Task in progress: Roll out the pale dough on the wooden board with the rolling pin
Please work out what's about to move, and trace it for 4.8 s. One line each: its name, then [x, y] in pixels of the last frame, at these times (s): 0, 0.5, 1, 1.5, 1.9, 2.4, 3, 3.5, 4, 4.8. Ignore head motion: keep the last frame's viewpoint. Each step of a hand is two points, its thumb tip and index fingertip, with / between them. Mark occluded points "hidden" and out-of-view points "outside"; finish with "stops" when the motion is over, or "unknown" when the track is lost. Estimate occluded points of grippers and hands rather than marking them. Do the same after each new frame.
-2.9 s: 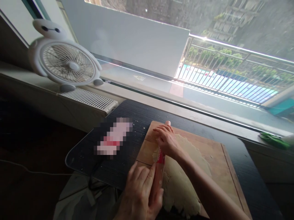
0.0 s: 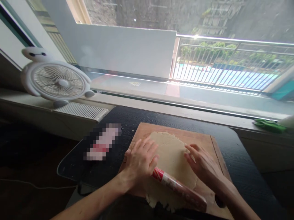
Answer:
wooden rolling pin with red and white label: [163, 177] [158, 182] [159, 173] [160, 162] [160, 162] [161, 163] [162, 165] [156, 172] [157, 165] [157, 176]
sheet of pale dough: [170, 166] [169, 167] [165, 162] [165, 150] [166, 148] [165, 149] [167, 152] stops
left hand: [158, 155]/[160, 146] [154, 169]/[155, 162] [157, 180]/[158, 164] [153, 166]/[159, 156] [153, 167]/[158, 156] [157, 170]/[158, 158] [160, 155]/[162, 144] [150, 159]/[152, 145] [155, 153]/[156, 141] [153, 169]/[155, 151]
right hand: [187, 154]/[184, 149] [170, 135]/[175, 142] [166, 128]/[170, 134] [165, 119]/[170, 123] [171, 123]/[176, 129] [180, 126]/[181, 129] [182, 165]/[179, 155] [178, 174]/[177, 162] [179, 163]/[177, 152] [184, 185]/[180, 167]

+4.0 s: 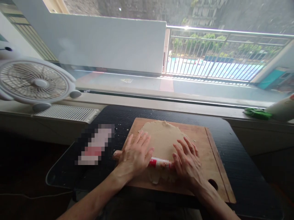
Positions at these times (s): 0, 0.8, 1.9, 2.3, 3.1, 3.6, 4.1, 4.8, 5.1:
wooden rolling pin with red and white label: [154, 162] [155, 173] [154, 174] [156, 163] [153, 169] [153, 174] [153, 175] [153, 175] [152, 178]
left hand: [152, 151]/[152, 138] [150, 167]/[152, 149] [150, 170]/[152, 151] [157, 159]/[156, 143] [144, 161]/[144, 147] [143, 168]/[144, 151] [144, 169]/[145, 152] [145, 171]/[145, 152] [143, 175]/[144, 154]
right hand: [177, 158]/[174, 148] [182, 179]/[178, 162] [182, 183]/[176, 167] [181, 166]/[177, 154] [183, 177]/[178, 163] [184, 180]/[178, 167] [184, 179]/[179, 165] [184, 180]/[178, 166] [184, 186]/[178, 171]

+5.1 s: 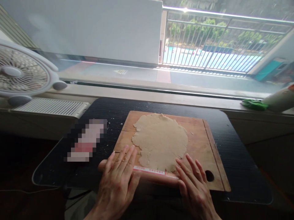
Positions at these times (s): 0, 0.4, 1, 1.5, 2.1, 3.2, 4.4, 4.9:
wooden rolling pin with red and white label: [148, 174] [148, 173] [150, 165] [150, 164] [154, 144] [179, 150] [155, 147] [152, 143]
left hand: [138, 170]/[139, 149] [140, 170]/[140, 149] [143, 161]/[144, 144] [146, 156]/[147, 141] [151, 132]/[149, 123] [189, 134]/[189, 128] [143, 159]/[152, 146] [144, 158]/[148, 143]
right hand: [181, 179]/[175, 165] [182, 179]/[176, 165] [183, 169]/[177, 157] [183, 165]/[178, 153] [180, 140]/[176, 134] [193, 180]/[191, 164] [152, 119]/[152, 116] [148, 121]/[151, 114]

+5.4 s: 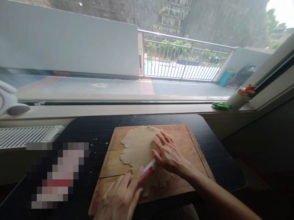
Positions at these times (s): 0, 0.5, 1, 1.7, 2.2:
wooden rolling pin with red and white label: [145, 173] [130, 167] [129, 165] [133, 172] [132, 170]
left hand: [137, 189]/[143, 169] [114, 189]/[120, 169] [114, 191]/[117, 171] [122, 194]/[125, 175] [121, 192]/[124, 176]
right hand: [153, 151]/[152, 142] [125, 145]/[129, 136] [128, 138]/[130, 131] [144, 146]/[143, 136] [150, 127]/[147, 127]

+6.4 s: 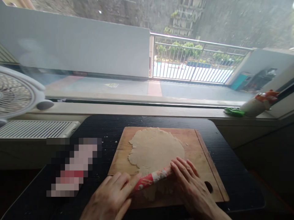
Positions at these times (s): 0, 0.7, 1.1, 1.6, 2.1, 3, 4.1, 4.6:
wooden rolling pin with red and white label: [150, 179] [176, 161] [177, 161] [179, 162] [184, 153] [181, 157] [184, 149] [173, 151]
right hand: [175, 175]/[169, 159] [200, 186]/[197, 172] [200, 185]/[198, 171] [201, 187]/[199, 173] [207, 181]/[206, 167] [207, 185]/[203, 174] [208, 170]/[206, 159] [194, 165]/[191, 153]

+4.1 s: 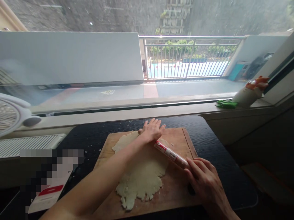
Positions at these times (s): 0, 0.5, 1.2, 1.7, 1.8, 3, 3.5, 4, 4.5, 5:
wooden rolling pin with red and white label: [167, 151] [152, 155] [151, 153] [153, 153] [145, 162] [154, 160] [144, 174] [150, 170] [154, 162] [145, 184]
left hand: [164, 127]/[161, 122] [140, 146]/[141, 136] [143, 138]/[144, 131] [148, 132]/[148, 126] [135, 146]/[138, 136] [154, 137]/[151, 129] [136, 159]/[141, 148] [145, 151]/[145, 138] [153, 139]/[151, 129] [134, 170]/[136, 153]
right hand: [188, 172]/[187, 160] [175, 167]/[170, 156] [175, 168]/[172, 155] [178, 174]/[173, 161] [173, 184]/[164, 173] [177, 184]/[173, 169] [173, 197]/[167, 184] [177, 195]/[171, 180] [180, 186]/[177, 171] [175, 204]/[168, 191]

